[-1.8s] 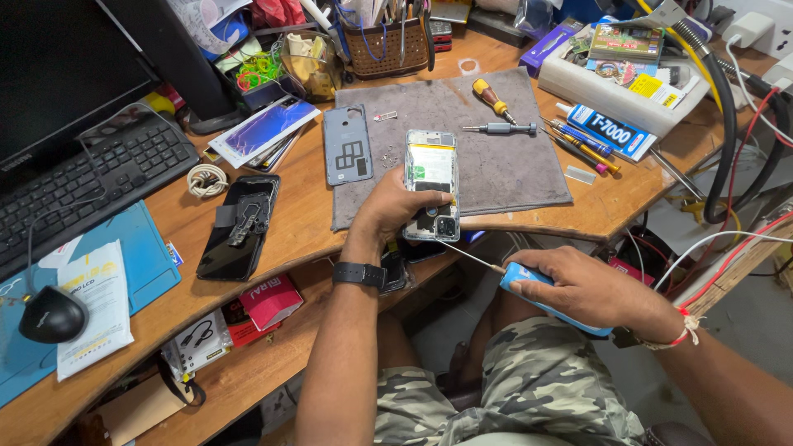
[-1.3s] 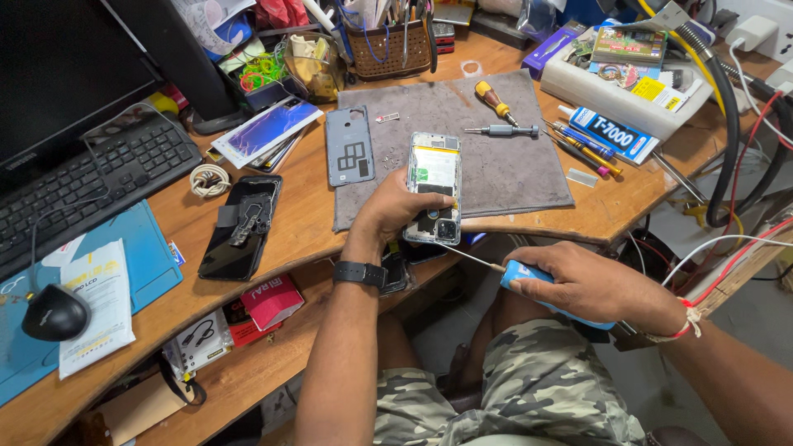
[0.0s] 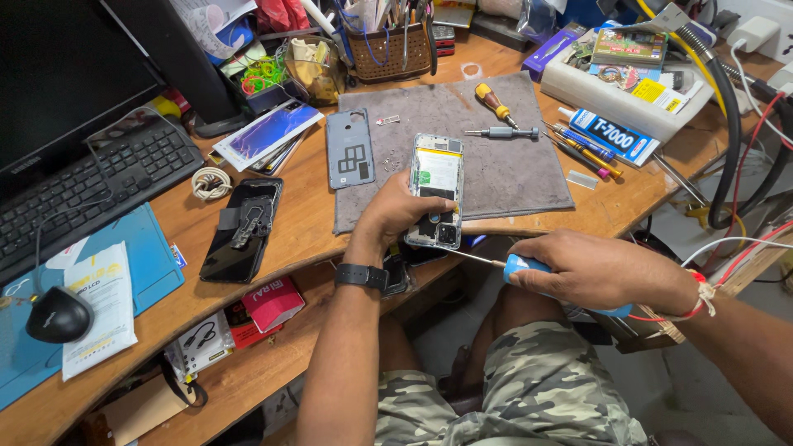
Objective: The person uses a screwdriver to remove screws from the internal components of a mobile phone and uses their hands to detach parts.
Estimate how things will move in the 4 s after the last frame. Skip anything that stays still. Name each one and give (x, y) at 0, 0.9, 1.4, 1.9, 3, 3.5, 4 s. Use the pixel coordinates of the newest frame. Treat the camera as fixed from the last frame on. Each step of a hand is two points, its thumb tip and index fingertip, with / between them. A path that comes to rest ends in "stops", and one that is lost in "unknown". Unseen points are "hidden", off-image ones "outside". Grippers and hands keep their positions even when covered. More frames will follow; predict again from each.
right hand: (511, 279)/(512, 255) (497, 277)/(498, 263) (519, 277)/(511, 268) (507, 279)/(497, 270) (509, 283)/(510, 260) stops

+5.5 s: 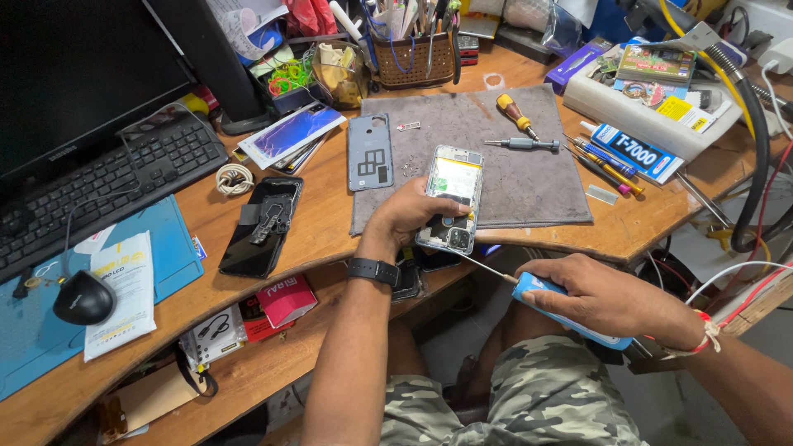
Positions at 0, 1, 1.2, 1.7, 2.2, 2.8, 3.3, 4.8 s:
right hand: (520, 294)/(517, 282) (518, 295)/(516, 283) (517, 295)/(516, 285) (517, 295)/(515, 283) (522, 295)/(516, 276) (524, 296)/(518, 276) (515, 296)/(511, 278) (525, 281)/(507, 266)

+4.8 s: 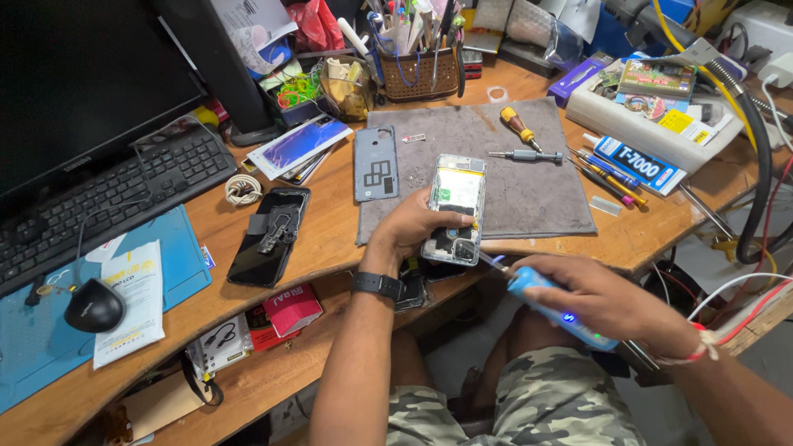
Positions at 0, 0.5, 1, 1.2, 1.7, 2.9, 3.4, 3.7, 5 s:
opened phone with exposed internals: (455, 208) (464, 216) (464, 217) (464, 217) (462, 218) (452, 206) (454, 210) (455, 209) (499, 199)
blue electric screwdriver tool: (553, 302) (574, 264) (571, 257) (571, 257) (558, 252) (548, 306) (546, 319) (544, 320) (591, 366)
left hand: (466, 221)/(470, 197) (473, 240)/(472, 207) (474, 241)/(472, 204) (474, 240)/(474, 204) (474, 242)/(474, 207) (465, 217)/(462, 197) (468, 221)/(466, 200) (468, 220)/(467, 200) (515, 236)/(508, 228)
right hand: (529, 290)/(511, 275) (553, 240)/(548, 248) (548, 231)/(545, 244) (549, 232)/(545, 247) (534, 227)/(535, 227) (526, 297)/(522, 275) (521, 323)/(520, 295) (523, 324)/(518, 295) (595, 339)/(554, 320)

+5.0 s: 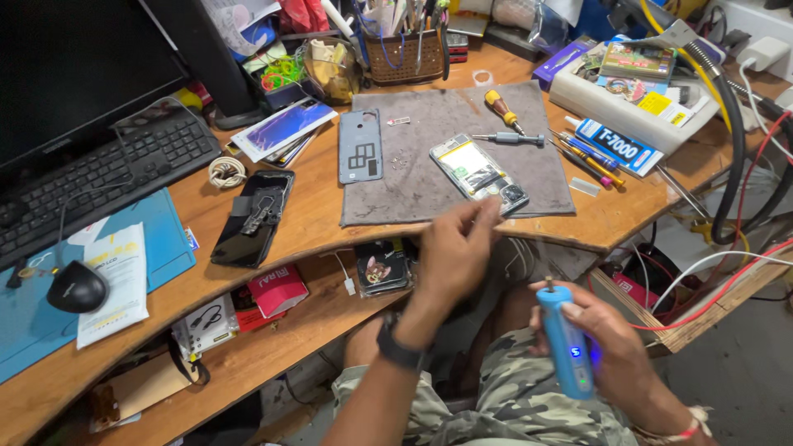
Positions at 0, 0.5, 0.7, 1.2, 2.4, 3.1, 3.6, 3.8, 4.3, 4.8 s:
blue electric screwdriver tool: (565, 334) (483, 371) (489, 382) (525, 358) (460, 302) (452, 310) stops
gray-blue phone back cover: (359, 147) (359, 147) (359, 147) (367, 134) (378, 167) stops
left hand: (496, 208)/(491, 201) (373, 237)/(374, 237) (313, 191)/(321, 204) (366, 138)/(340, 146) (346, 167)/(391, 152) (345, 172)/(387, 152) stops
right hand: (569, 309)/(532, 291) (481, 350)/(452, 344) (485, 363)/(458, 360) (537, 327)/(492, 317) (444, 280)/(437, 285) (433, 294)/(427, 293) stops

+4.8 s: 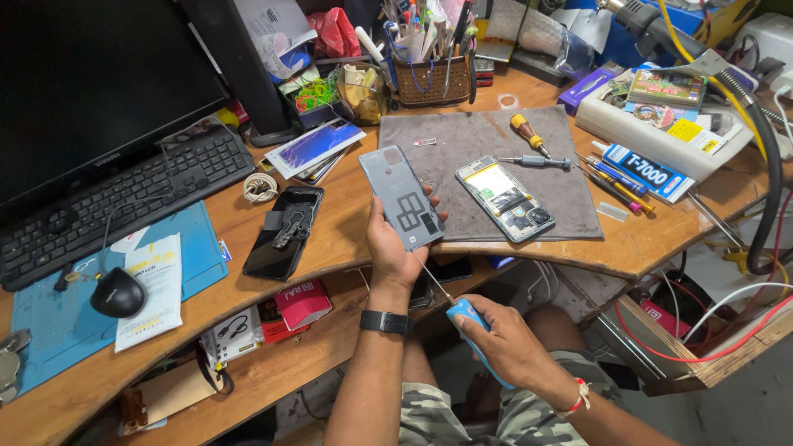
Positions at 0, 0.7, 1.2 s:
blue electric screwdriver tool: (476, 334) (486, 340) (496, 327)
right hand: (457, 317)/(454, 313) (465, 321)/(461, 314) (475, 307)/(475, 308)

